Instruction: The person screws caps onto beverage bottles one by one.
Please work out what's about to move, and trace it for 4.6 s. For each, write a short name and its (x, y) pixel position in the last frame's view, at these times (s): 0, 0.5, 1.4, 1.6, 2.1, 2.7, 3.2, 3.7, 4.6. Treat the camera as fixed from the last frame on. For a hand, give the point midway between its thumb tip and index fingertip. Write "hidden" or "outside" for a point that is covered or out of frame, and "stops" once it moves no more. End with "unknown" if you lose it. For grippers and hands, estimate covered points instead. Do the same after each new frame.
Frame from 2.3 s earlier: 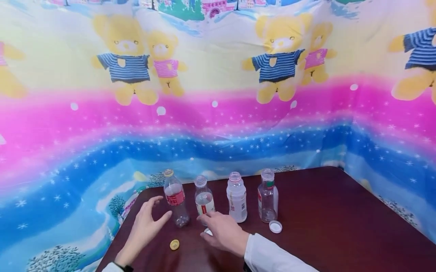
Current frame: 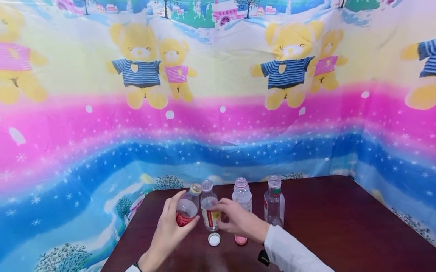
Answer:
clear bottle with red label: (184, 216) (193, 227) (198, 234) (198, 234) stops
yellow bottle cap: (216, 215) (236, 206) (232, 215) (232, 216) (234, 217) (234, 218) (235, 216) (236, 219) (239, 219)
left hand: (192, 205) (205, 220) (213, 229) (214, 228) (216, 228) (217, 229) (215, 228) (216, 230) (219, 229)
right hand: (214, 218) (232, 208) (230, 216) (232, 216) (234, 217) (235, 220) (234, 217) (236, 222) (237, 220)

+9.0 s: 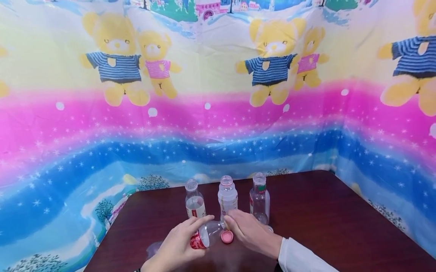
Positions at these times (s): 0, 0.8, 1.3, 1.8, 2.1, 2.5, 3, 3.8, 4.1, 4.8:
clear bottle with red label: (189, 240) (187, 243) (190, 225) (180, 223) (167, 214) (163, 209) stops
yellow bottle cap: (225, 224) (225, 222) (199, 190) (179, 188) (161, 183) (157, 180) stops
left hand: (211, 236) (211, 238) (196, 215) (182, 212) (168, 203) (161, 200) (160, 198) (192, 194) (193, 189) (198, 199)
right hand: (228, 227) (227, 227) (210, 223) (183, 222) (170, 208) (169, 205) (170, 206) (198, 239) (198, 244) (204, 247)

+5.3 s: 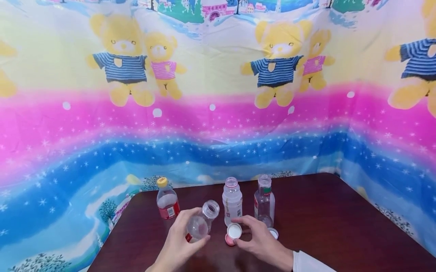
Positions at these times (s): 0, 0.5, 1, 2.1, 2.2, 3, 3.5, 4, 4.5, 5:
clear bottle with cream label: (198, 226) (194, 241) (199, 244) (199, 244) (200, 244) (199, 241) (202, 245) (202, 244) (206, 252) (208, 236)
white bottle cap: (234, 230) (240, 230) (231, 231) (232, 236) (232, 237) (233, 233) (234, 234) (236, 237) (239, 238) (224, 213)
left hand: (206, 224) (209, 240) (212, 243) (216, 245) (216, 244) (217, 241) (220, 243) (220, 245) (225, 249) (220, 230)
right hand: (232, 233) (237, 230) (229, 233) (230, 236) (230, 235) (233, 235) (235, 235) (235, 238) (238, 241) (228, 230)

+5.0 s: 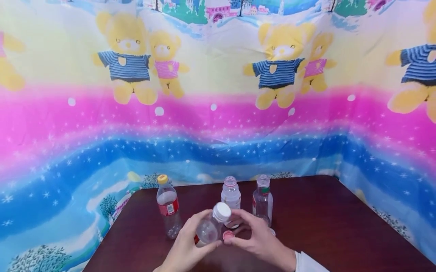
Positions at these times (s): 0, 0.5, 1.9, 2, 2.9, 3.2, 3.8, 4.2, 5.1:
clear bottle with cream label: (206, 233) (203, 223) (198, 213) stops
white bottle cap: (222, 211) (198, 196) (194, 189) stops
wide bottle with white label: (231, 201) (231, 201) (231, 201) (231, 201) (232, 204) (232, 204) (223, 222) (202, 246) (200, 248)
pink bottle cap: (228, 237) hidden hidden hidden (228, 238) (231, 238) (255, 223) (243, 227) (230, 237)
left hand: (218, 227) (207, 212) (199, 202) (196, 198) (231, 190) (235, 196) (233, 214) (216, 242) (214, 245)
right hand: (225, 228) (208, 224) (203, 216) (206, 220) (227, 244) (230, 244) (250, 224) (240, 228) (230, 239)

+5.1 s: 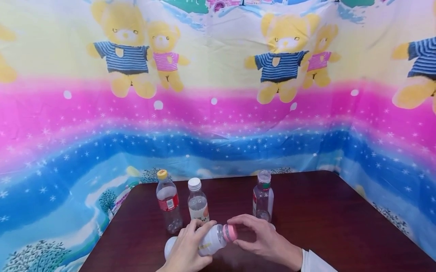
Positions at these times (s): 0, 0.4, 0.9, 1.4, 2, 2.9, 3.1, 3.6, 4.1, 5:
wide bottle with white label: (200, 243) (201, 243) (201, 244) (203, 244) (210, 245) (209, 247) (207, 242) (219, 238) (227, 222) (226, 205)
pink bottle cap: (232, 233) (232, 233) (232, 235) (235, 234) (242, 233) (238, 234) (238, 231) (222, 210) (230, 197) (225, 182)
left hand: (215, 240) (216, 241) (216, 242) (221, 243) (229, 242) (225, 247) (226, 241) (229, 227) (232, 212) (226, 197)
right hand: (231, 234) (230, 232) (231, 237) (233, 233) (241, 234) (236, 235) (236, 232) (232, 233) (230, 220) (230, 200)

